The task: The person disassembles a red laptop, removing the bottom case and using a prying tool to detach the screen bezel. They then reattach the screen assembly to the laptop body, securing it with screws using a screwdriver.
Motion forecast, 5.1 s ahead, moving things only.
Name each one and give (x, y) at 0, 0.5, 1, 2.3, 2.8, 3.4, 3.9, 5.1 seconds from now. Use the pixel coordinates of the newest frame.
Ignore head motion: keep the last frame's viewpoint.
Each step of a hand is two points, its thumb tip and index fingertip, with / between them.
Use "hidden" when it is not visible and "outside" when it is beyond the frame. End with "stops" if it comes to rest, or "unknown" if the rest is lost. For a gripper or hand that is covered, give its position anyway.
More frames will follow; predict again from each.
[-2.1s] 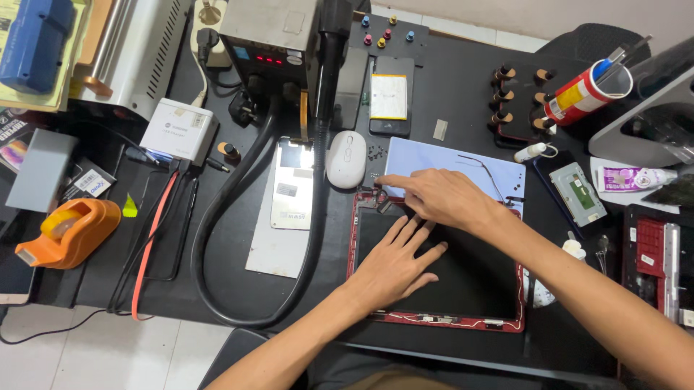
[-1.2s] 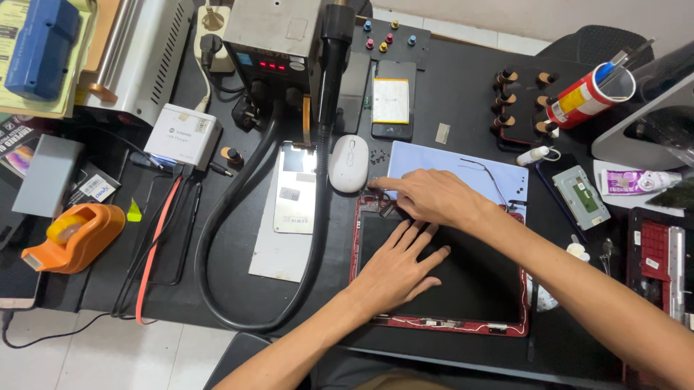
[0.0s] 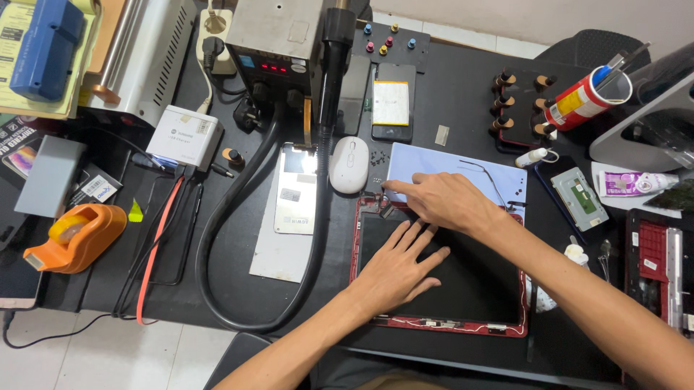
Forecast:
small precision screwdriver: hidden hidden (523, 186) (575, 278) (536, 283) (524, 275) (534, 278) (658, 227)
small black magnet: hidden hidden hidden (509, 253) (501, 275) (491, 262) (495, 263) (633, 215)
left hand: (438, 285)/(446, 250) (440, 284)/(446, 249) (438, 284)/(446, 248) (517, 266)/(509, 252) (499, 264)/(502, 259) (489, 264)/(489, 255) (493, 265)/(495, 258) (506, 267)/(516, 254)
right hand: (414, 199)/(388, 182) (411, 199)/(384, 178) (503, 191)/(504, 180) (546, 267)/(552, 258) (510, 287)/(504, 284) (505, 274)/(510, 275) (511, 276)/(519, 274) (648, 222)/(646, 210)

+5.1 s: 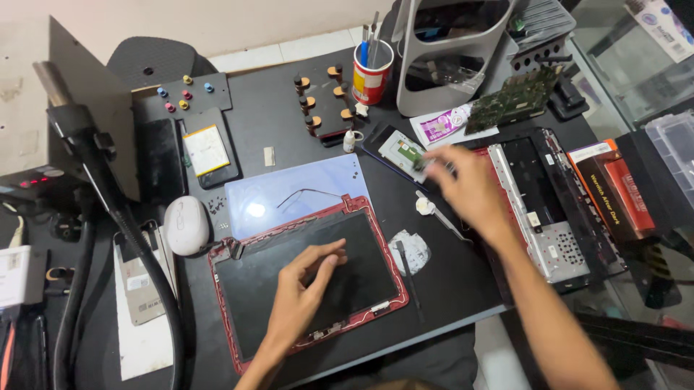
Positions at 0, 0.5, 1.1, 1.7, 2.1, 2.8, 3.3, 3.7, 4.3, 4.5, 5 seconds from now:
red laptop screen assembly: (307, 282) (307, 282) (285, 286) (300, 280) (293, 286) (299, 286) stops
small precision screwdriver: (439, 166) (441, 127) (317, 202) (202, 250) (208, 247) (209, 244) (207, 257) (212, 257) (220, 256) (218, 257) (214, 251)
small black magnet: (420, 164) (429, 134) (418, 146) stops
left hand: (334, 261)/(343, 244) (293, 273)/(300, 260) (180, 291)/(169, 272) (206, 285)/(190, 258) (212, 288)/(193, 259) (226, 290)/(219, 269) stops
right hand: (429, 166)/(426, 155) (437, 134)/(437, 122) (314, 216)/(310, 185) (204, 263)/(204, 244) (209, 258)/(210, 244) (207, 258)/(213, 242) (207, 256)/(221, 239) (198, 260)/(214, 240) (223, 249)/(211, 227) (225, 243)/(229, 234) (226, 258)/(227, 236)

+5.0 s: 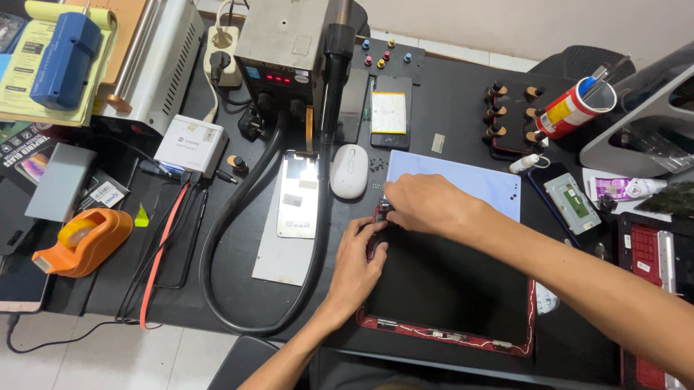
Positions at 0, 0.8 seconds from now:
small precision screwdriver: (384, 207) (406, 229)
left hand: (384, 244)/(382, 224) (377, 232)/(381, 233)
right hand: (393, 219)/(401, 200) (406, 240)/(410, 222)

